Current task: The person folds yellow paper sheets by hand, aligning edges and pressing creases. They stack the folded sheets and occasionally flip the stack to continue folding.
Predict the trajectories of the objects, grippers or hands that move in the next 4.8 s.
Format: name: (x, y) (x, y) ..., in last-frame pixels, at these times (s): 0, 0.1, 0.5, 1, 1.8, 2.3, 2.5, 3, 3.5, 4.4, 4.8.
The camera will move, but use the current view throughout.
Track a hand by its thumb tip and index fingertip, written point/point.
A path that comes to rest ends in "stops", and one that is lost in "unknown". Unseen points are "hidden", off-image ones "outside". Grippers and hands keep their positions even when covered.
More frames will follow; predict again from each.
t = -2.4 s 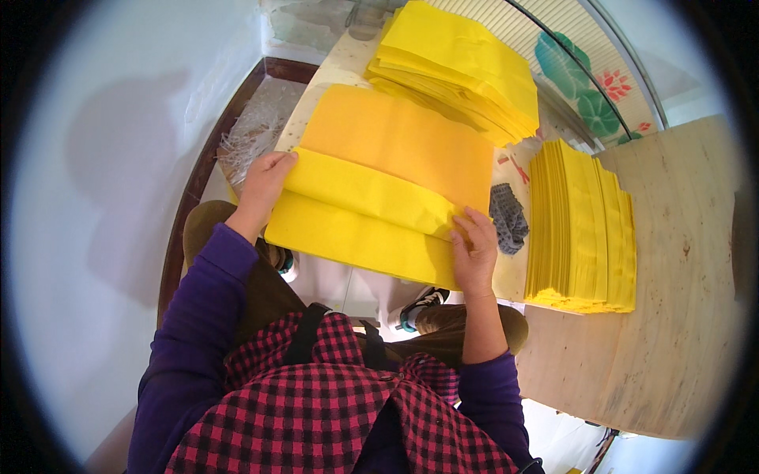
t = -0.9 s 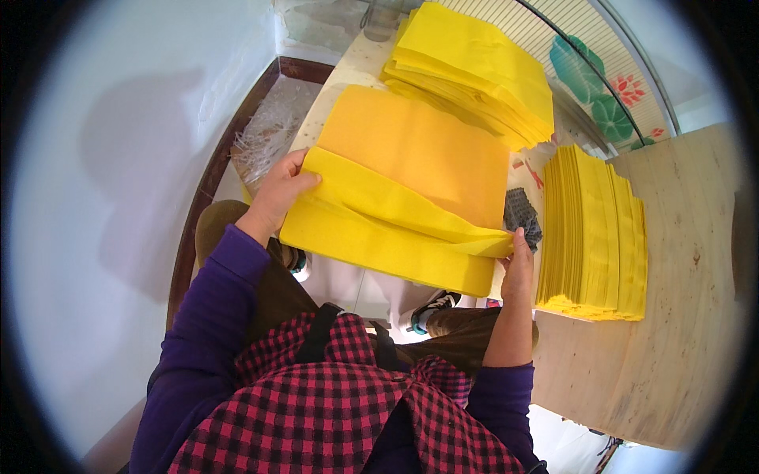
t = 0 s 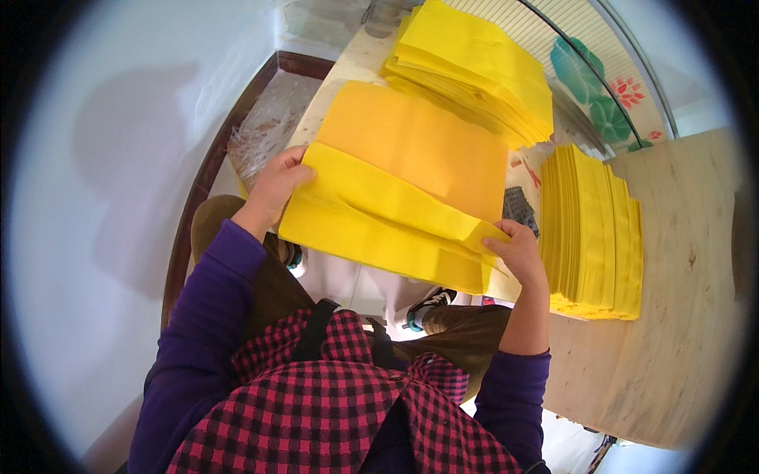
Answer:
bundle of yellow paper sheets with a pink sheet: (406, 178) (405, 176) (407, 176) (406, 177) (405, 177) (405, 175) (406, 174) (407, 183) (408, 184) (413, 164) (413, 162)
left hand: (315, 165)/(325, 157) (312, 157)/(322, 155) (322, 169)/(328, 161) (324, 179)/(330, 155) (322, 170)/(330, 156) (318, 164)/(327, 154) (320, 182)/(325, 154) (305, 198)/(321, 179) (306, 199)/(318, 190) (311, 162)/(309, 168) (311, 164)/(296, 173)
right hand: (485, 241)/(489, 234) (486, 241)/(490, 235) (486, 238)/(488, 233) (488, 228)/(488, 230) (490, 238)/(488, 240) (491, 239)/(488, 232) (492, 235)/(488, 230) (489, 265)/(490, 252) (490, 257)/(490, 248) (496, 222)/(494, 220) (495, 224)/(505, 220)

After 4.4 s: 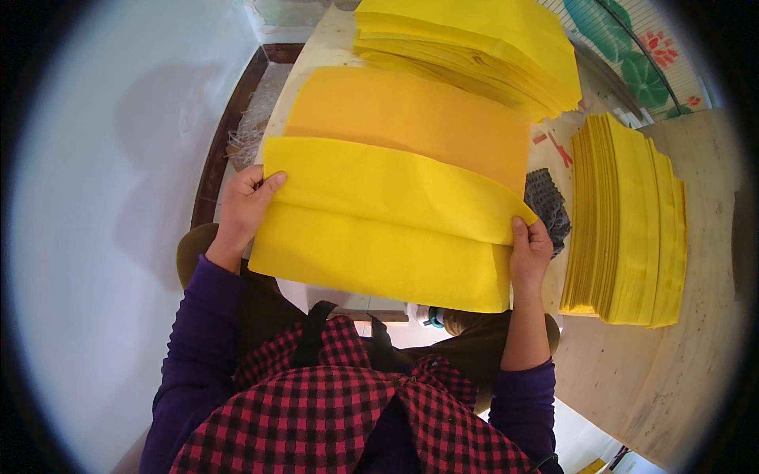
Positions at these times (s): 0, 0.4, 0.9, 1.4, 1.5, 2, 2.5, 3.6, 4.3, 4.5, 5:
left hand: (282, 174)/(283, 180) (284, 175)/(270, 188) (288, 177)/(268, 186) (292, 175)/(271, 183) (292, 174)/(272, 181) (295, 174)/(271, 183) (294, 176)/(276, 183) (296, 179)/(275, 183) (338, 203)/(339, 170) (440, 240)/(434, 187) (312, 197)/(282, 151)
right hand: (516, 217)/(515, 214) (516, 220)/(528, 213) (518, 221)/(531, 212) (358, 235)/(381, 174) (310, 225)/(338, 164) (408, 220)/(450, 178) (462, 217)/(504, 187) (332, 205)/(370, 150) unknown

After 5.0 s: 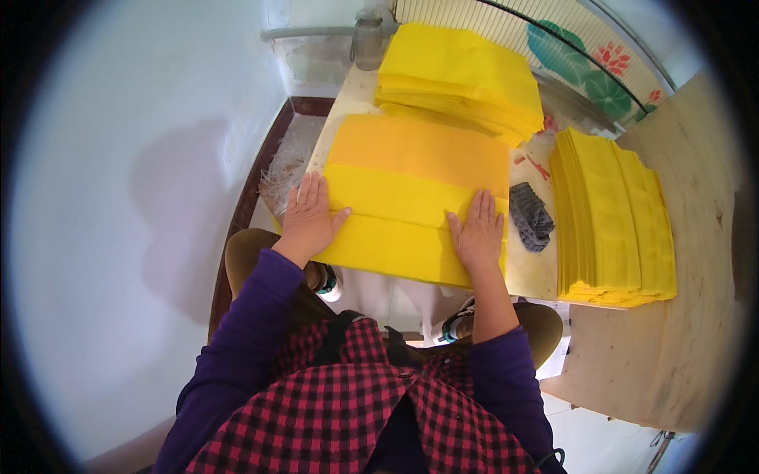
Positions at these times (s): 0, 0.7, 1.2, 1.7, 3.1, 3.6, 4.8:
bundle of yellow paper sheets with a pink sheet: (416, 173) (418, 175) (415, 173) (410, 171) (411, 180) stops
left hand: (346, 210)/(323, 175) (320, 210)/(312, 189) (297, 205)/(313, 209) (306, 181)/(313, 181) (332, 138)/(339, 137) (333, 149)/(340, 144) (329, 161)/(334, 161)
right hand: (451, 214)/(483, 191) (490, 251)/(506, 233) (518, 228)/(506, 238) (506, 223)/(501, 232) (505, 177)/(505, 173) (503, 194)/(503, 190) (519, 203)/(515, 194)

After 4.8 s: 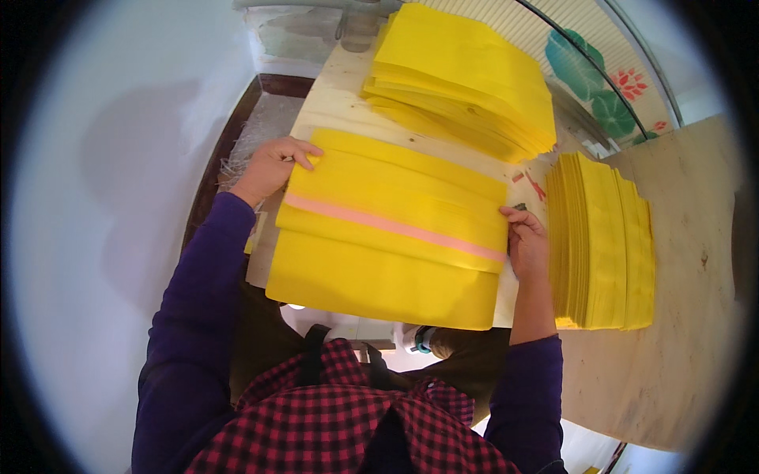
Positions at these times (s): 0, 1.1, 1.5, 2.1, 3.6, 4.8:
left hand: (301, 164)/(308, 166) (300, 165)/(308, 167) (295, 165)/(304, 169) (399, 191)/(389, 157) (357, 183)/(333, 146) (366, 179)/(347, 142)
right hand: (514, 226)/(512, 217) (385, 203)/(411, 165) (384, 203)/(415, 169) (384, 203)/(409, 170) (452, 208)/(485, 192) (442, 211)/(470, 186)

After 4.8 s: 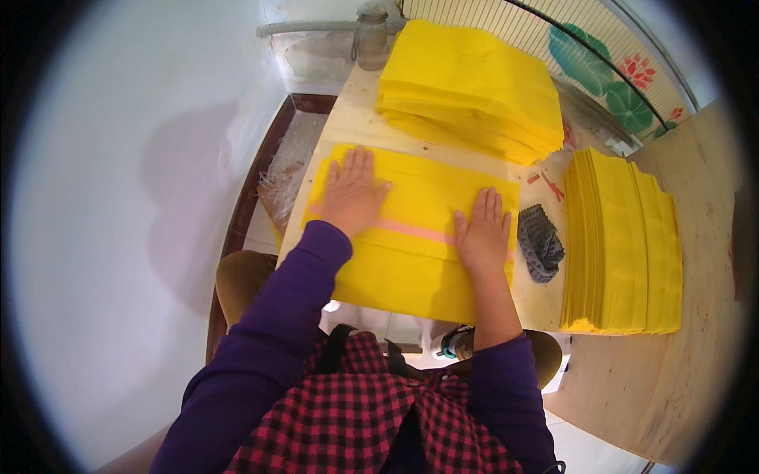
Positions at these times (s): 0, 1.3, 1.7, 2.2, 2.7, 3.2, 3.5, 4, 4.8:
bundle of yellow paper sheets with a pink sheet: (414, 206) (422, 207) (437, 235) (465, 275) (580, 282) (678, 295) (696, 281) (671, 267) (666, 273)
left hand: (385, 185)/(367, 153) (366, 272)/(376, 261) (378, 252)/(417, 252) (392, 229)/(418, 215) (579, 233)/(590, 227) (697, 251)/(694, 244) (708, 232)/(707, 228) (678, 214)/(675, 210) (670, 201)/(660, 172)
right hand: (457, 213)/(485, 189) (478, 196)/(480, 183) (506, 232)/(509, 217) (535, 330)/(537, 309) (578, 376)/(582, 361) (649, 375)/(653, 364) (684, 339)/(684, 331) (678, 313)/(672, 315) (676, 324)/(675, 325)

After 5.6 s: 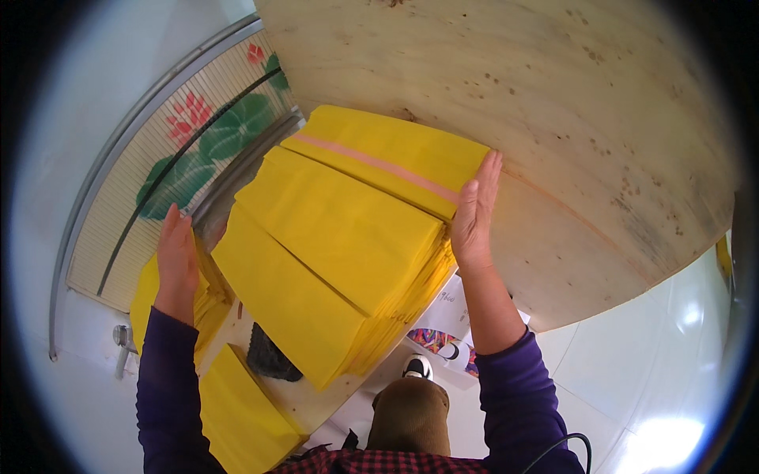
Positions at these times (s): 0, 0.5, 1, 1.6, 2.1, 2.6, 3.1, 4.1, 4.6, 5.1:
thin stack of plain yellow paper sheets: (245, 415) (245, 415) (245, 415) (245, 415) (245, 415) (245, 415) (220, 443) (221, 436) stops
left hand: (184, 216)/(177, 205) (148, 316)/(141, 297) (163, 438)/(154, 425) outside outside (223, 461)/(220, 457) (219, 451)/(215, 446) (216, 450)/(211, 444) (216, 451)/(212, 444) (218, 457)/(215, 452)
right hand: (473, 179)/(496, 150) (501, 251)/(517, 203) (324, 428)/(328, 424) (301, 350)/(305, 344) (297, 351)/(300, 343) (264, 410)/(260, 402) (264, 399)/(261, 389) (262, 396)/(256, 385) stops

